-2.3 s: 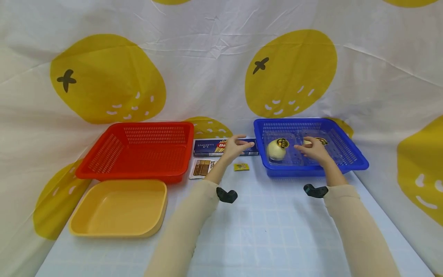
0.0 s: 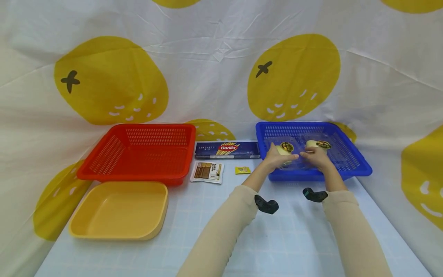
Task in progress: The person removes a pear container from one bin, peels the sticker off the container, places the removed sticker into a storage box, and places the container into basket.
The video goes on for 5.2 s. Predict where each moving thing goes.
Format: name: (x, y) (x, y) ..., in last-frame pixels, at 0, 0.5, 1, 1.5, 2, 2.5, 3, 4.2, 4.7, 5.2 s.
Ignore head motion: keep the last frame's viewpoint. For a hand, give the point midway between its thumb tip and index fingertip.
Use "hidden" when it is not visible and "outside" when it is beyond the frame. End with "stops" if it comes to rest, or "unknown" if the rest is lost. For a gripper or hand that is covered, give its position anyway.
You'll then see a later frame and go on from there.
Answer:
clear plastic container with a pear: (285, 152) (289, 146) (291, 143) (294, 144) (289, 148) (284, 155) (276, 164) (247, 185) (239, 191) (233, 195)
black and yellow round sticker: (287, 147) (292, 140) (294, 135) (295, 137) (290, 140) (285, 146) (276, 156) (247, 176) (238, 183) (232, 187)
left hand: (285, 149) (285, 150) (285, 147) (282, 148) (273, 152) (266, 160) (256, 169) (225, 192) (218, 199) (212, 204)
right hand: (305, 150) (308, 146) (311, 143) (315, 142) (310, 144) (307, 152) (297, 161) (267, 180) (258, 188) (251, 193)

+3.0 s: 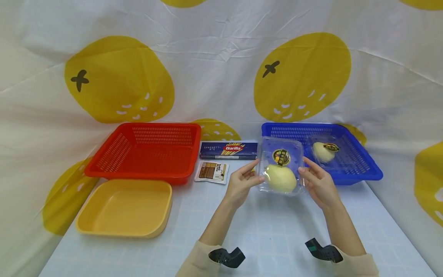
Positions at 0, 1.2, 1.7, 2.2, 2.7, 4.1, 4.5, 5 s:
clear plastic container with a pear: (281, 166) (251, 186) (242, 192) (237, 197) (233, 202) stops
black and yellow round sticker: (281, 158) (251, 177) (242, 184) (236, 188) (232, 194) stops
left hand: (261, 171) (229, 193) (221, 200) (216, 204) (213, 208) (217, 187) (228, 186) (230, 190)
right hand: (303, 164) (272, 183) (262, 190) (255, 195) (252, 200) stops

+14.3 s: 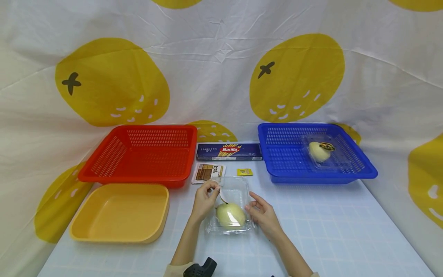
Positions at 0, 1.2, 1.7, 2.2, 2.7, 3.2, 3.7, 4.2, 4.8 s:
black and yellow round sticker: (223, 199) (222, 197) (221, 194) (215, 197) (184, 203) (139, 204) (110, 209) (110, 209) (116, 208)
left hand: (218, 192) (217, 191) (216, 189) (208, 193) (176, 198) (129, 202) (99, 208) (98, 208) (105, 208)

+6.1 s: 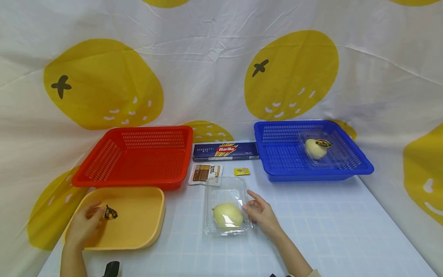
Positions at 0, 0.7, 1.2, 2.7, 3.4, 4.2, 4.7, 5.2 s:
clear plastic container with a pear: (227, 206) (227, 206) (227, 206) (227, 206) (226, 200) (200, 168) (183, 151) (170, 144)
left hand: (97, 208) (100, 200) (142, 195) (210, 204) (207, 201) (176, 178) (156, 159) (144, 152)
right hand: (245, 201) (245, 201) (245, 201) (245, 201) (245, 200) (222, 170) (204, 155) (186, 148)

